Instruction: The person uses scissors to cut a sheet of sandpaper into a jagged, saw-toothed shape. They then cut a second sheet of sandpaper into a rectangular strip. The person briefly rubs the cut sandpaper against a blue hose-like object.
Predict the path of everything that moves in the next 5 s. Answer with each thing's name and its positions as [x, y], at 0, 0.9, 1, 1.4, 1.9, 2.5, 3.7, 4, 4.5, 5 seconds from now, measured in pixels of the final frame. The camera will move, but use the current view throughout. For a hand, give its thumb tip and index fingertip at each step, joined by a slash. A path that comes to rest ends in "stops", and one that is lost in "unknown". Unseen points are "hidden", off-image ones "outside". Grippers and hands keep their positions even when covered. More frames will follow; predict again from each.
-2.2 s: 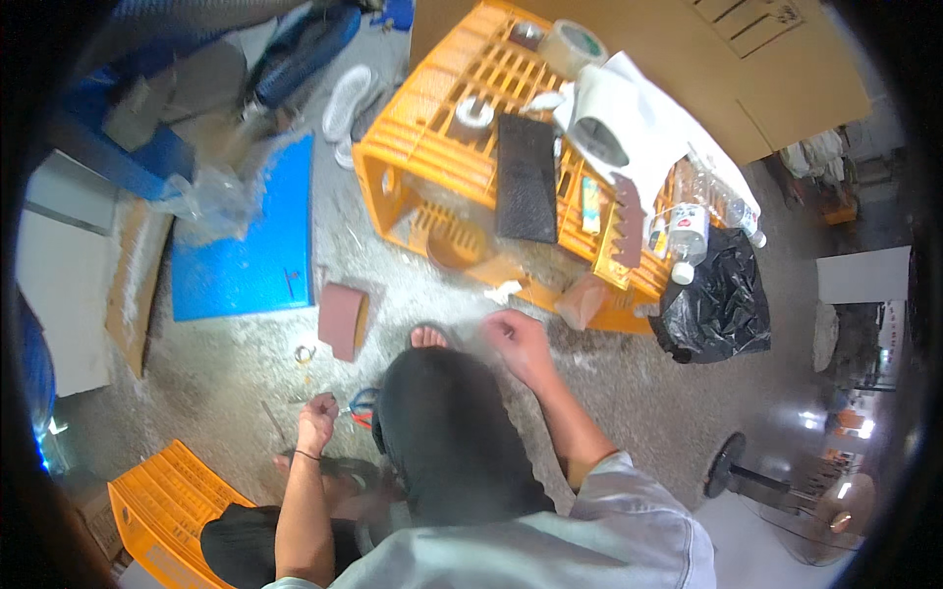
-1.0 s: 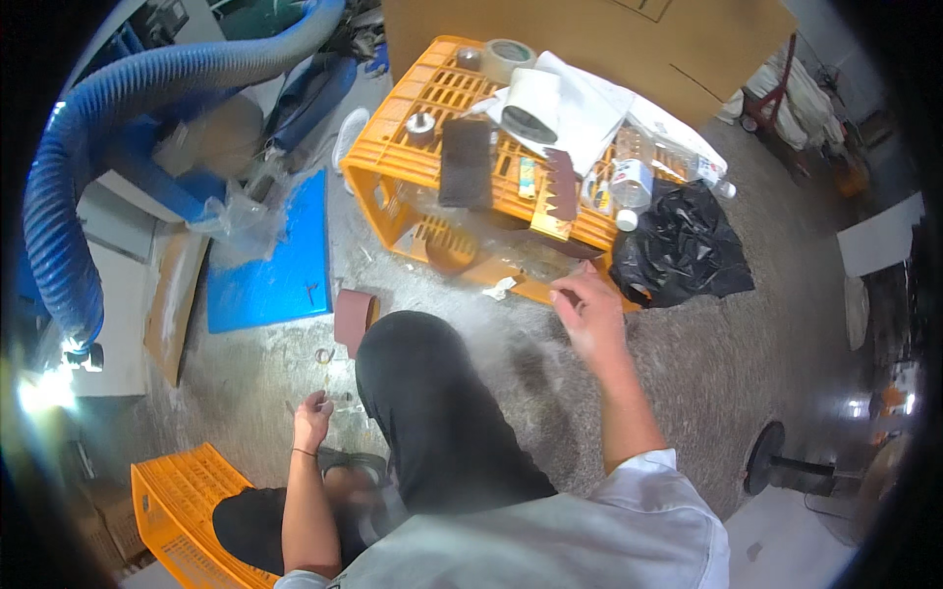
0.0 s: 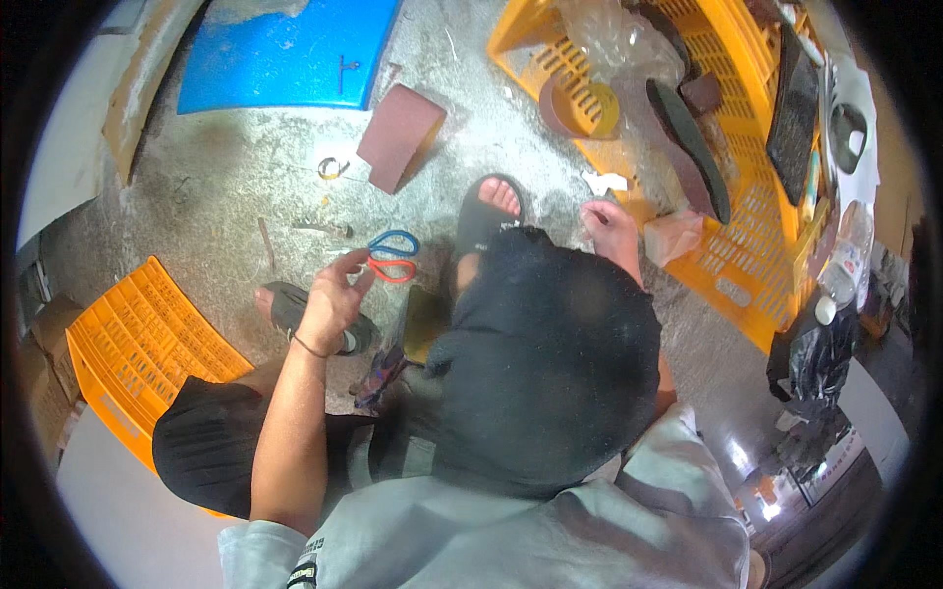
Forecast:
white shoe upper: [849, 130] [865, 118] hidden hidden hidden hidden hidden hidden hidden hidden
white paper notebook: [859, 184] [859, 184] [859, 184] [859, 184] [837, 116] [838, 130] [880, 153] [871, 147] [855, 136] [855, 136]
saw-toothed sandpaper piece: [826, 229] [826, 229] [826, 229] [826, 229] [826, 229] [826, 229] [866, 224] [853, 213] [835, 206] [835, 206]
black plastic bag: [810, 353] [810, 353] [810, 353] [810, 353] [810, 353] [810, 353] [810, 353] [810, 353] [810, 353] [813, 333]
left hand: [371, 275]/[367, 253] [366, 246]/[361, 224] [364, 248]/[358, 226] [366, 242]/[360, 223] [360, 242]/[356, 226] [356, 244]/[350, 234] [364, 243]/[358, 222] [367, 245]/[360, 224] [356, 238]/[352, 219] [349, 241]/[345, 221]
right hand: [583, 213]/[583, 212] [880, 157]/[876, 152] [899, 183]/[897, 174] unknown

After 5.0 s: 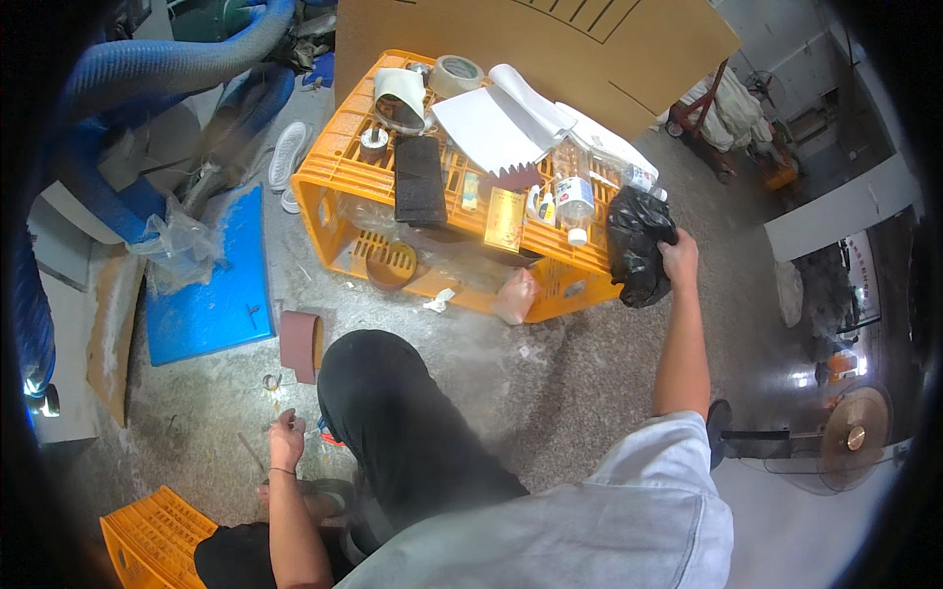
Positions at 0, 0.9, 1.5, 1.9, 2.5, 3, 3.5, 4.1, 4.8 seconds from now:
red and blue handled scissors: [324, 431] [324, 431] [325, 428] [329, 429] [333, 386] [376, 344] [386, 352] [396, 296] [367, 285]
wide maroon sandpaper sheet: [301, 345] [301, 345] [301, 345] [301, 345] [312, 336] [304, 305] [337, 338] [335, 321] [306, 314]
black plastic bag: [641, 244] [599, 241] stops
left hand: [300, 421]/[293, 411] [310, 435]/[299, 427] [306, 458]/[302, 460] [305, 395]/[288, 390] [312, 358]/[314, 360] [288, 332]/[290, 321] [314, 388]/[311, 397] [321, 360]/[323, 359] [303, 353]/[297, 348]
right hand: [660, 243]/[668, 232] [457, 336]/[455, 330] [363, 425]/[355, 425] [347, 442]/[343, 432] [362, 396]/[359, 392] [398, 363]/[391, 355] [404, 379]/[400, 358] [406, 315]/[417, 294] [373, 301]/[385, 278]

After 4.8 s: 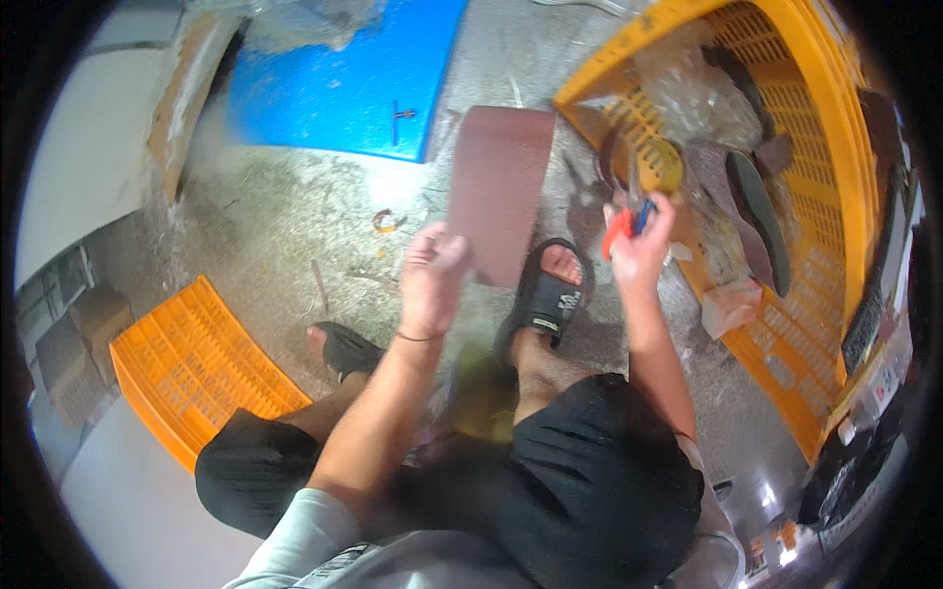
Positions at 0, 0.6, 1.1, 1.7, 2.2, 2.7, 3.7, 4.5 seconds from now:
red and blue handled scissors: [631, 214] [580, 298] [560, 288] [551, 284] [549, 285] [549, 287] [547, 278] [474, 246]
wide maroon sandpaper sheet: [500, 188] [491, 164] [517, 179] [520, 177] [518, 180] [519, 182] [522, 180] [483, 162]
left hand: [459, 237]/[455, 222] [489, 193]/[495, 191] [518, 218]/[521, 220] [519, 220]/[518, 225] [516, 223]/[514, 224] [515, 225]/[506, 230] [511, 215]/[511, 219] [461, 208]/[475, 205]
right hand: [603, 207]/[640, 190] [568, 325]/[569, 284] [553, 295]/[549, 280] [553, 280]/[558, 301] [541, 285]/[536, 278] [541, 285]/[538, 287] [530, 295]/[542, 277] [532, 207]/[538, 186]

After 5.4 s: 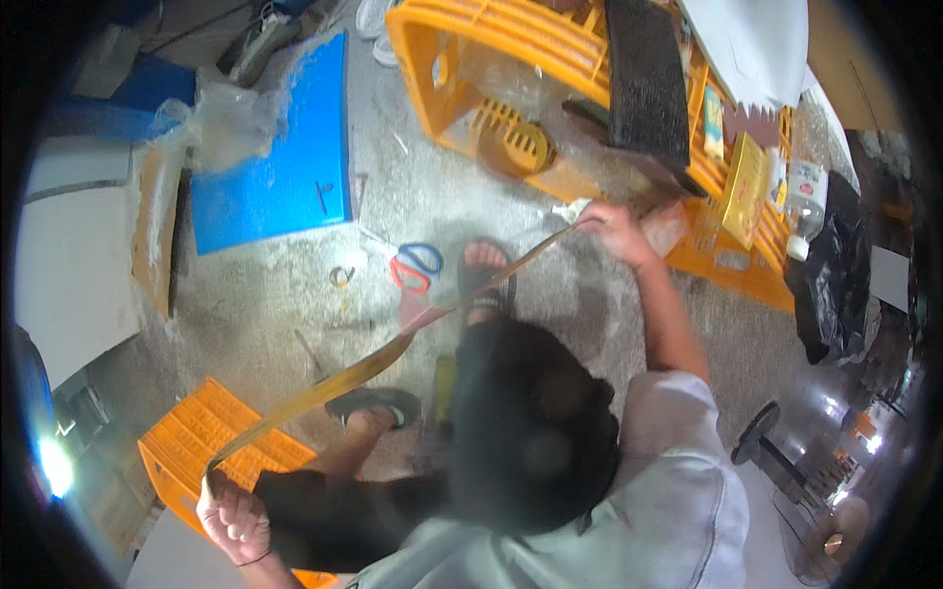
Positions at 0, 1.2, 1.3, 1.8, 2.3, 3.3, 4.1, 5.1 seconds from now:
wide maroon sandpaper sheet: [346, 380] [366, 317] [369, 322] [409, 275] [425, 282] [509, 198] [512, 123] [512, 123]
maroon sandpaper strip: [519, 264] [607, 110] [613, 98] [613, 98] [613, 98] [676, 99] [365, 254] [314, 283]
left hand: [203, 477]/[214, 498] [364, 380]/[358, 363] [368, 374]/[362, 357] [400, 336]/[399, 323] [417, 322]/[418, 314] [450, 263]/[459, 243] [422, 284]/[414, 232] [343, 313]/[362, 318]
right hand: [577, 224]/[578, 223] [617, 188]/[625, 168] [505, 230]/[505, 218] [401, 264]/[392, 266] [481, 211]/[475, 219] [682, 114]/[698, 100] [494, 291]/[453, 240] [427, 267]/[415, 239]

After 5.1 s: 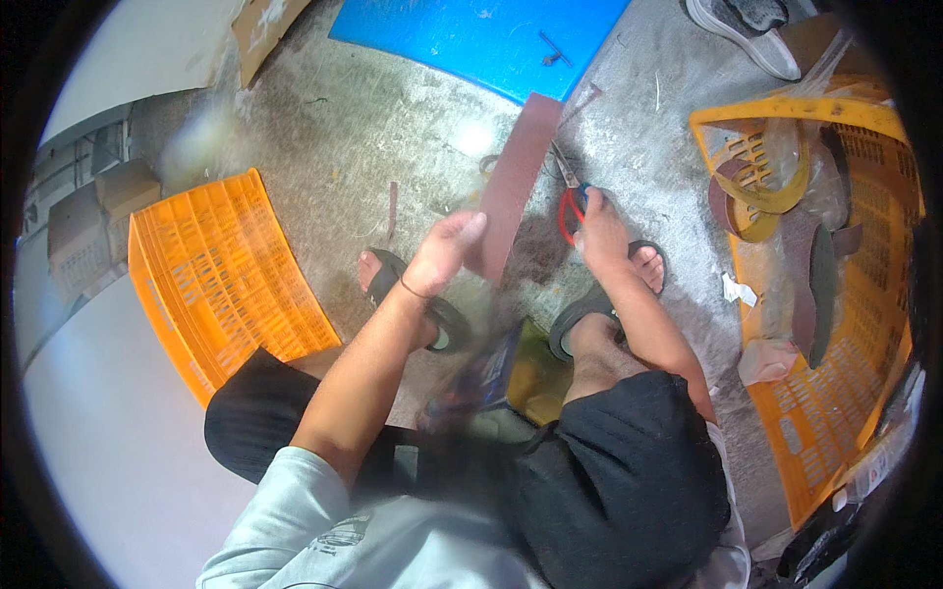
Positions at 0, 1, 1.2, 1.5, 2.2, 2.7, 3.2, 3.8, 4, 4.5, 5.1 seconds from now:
red and blue handled scissors: [573, 199] [649, 216] [650, 245] [615, 285] [610, 252] [602, 250] [599, 246] stops
maroon sandpaper strip: [514, 184] [589, 210] [578, 192] [593, 173] [588, 185] [588, 190] [588, 191] [589, 193] stops
left hand: [482, 217]/[496, 234] [517, 237]/[511, 242] [502, 224]/[498, 219] [527, 198]/[519, 197] [518, 203]/[516, 202] [514, 209]/[513, 207] [512, 211]/[514, 206] [511, 213]/[511, 209] [511, 216]/[510, 210] stops
right hand: [582, 224]/[594, 189] [621, 212]/[639, 203] [620, 264]/[643, 226] [606, 292]/[599, 273] [604, 243]/[595, 254] [595, 241]/[585, 246] [584, 240]/[582, 247] [584, 250]/[585, 253] [585, 252]/[588, 257] [579, 241]/[580, 246] [576, 251]/[578, 253]

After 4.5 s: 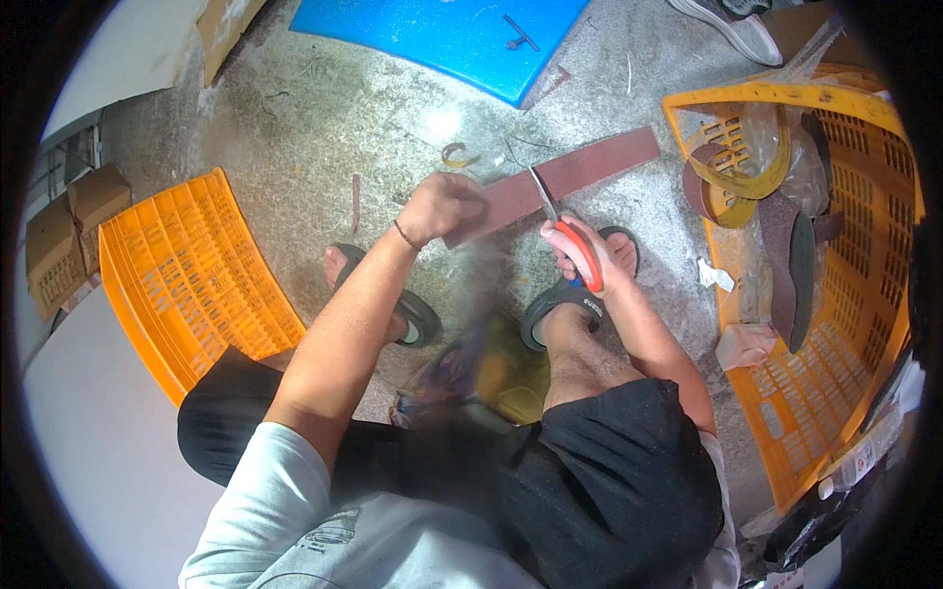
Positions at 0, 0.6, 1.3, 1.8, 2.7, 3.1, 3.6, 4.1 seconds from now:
red and blue handled scissors: [563, 234] [562, 239] [558, 246] [557, 237] [559, 238] [554, 242] [555, 260] [678, 245]
maroon sandpaper strip: [553, 180] [549, 184] [549, 191] [544, 193] [545, 197] [546, 198] [604, 164] [604, 164]
short rectangular sandpaper piece: hidden hidden hidden hidden hidden hidden [495, 226] [470, 216]
left hand: [474, 208]/[477, 203] [473, 211]/[476, 206] [480, 213]/[477, 213] [498, 206]/[496, 211] [502, 214]/[495, 218] [499, 210]/[500, 215] [503, 210]/[501, 214] [466, 208]/[473, 188]
right hand: [546, 229]/[547, 234] [543, 240]/[546, 241] [539, 243]/[542, 245] [535, 239]/[536, 238] [536, 240]/[542, 239] [533, 241]/[540, 248] [524, 246]/[537, 258] [671, 264]/[695, 239]

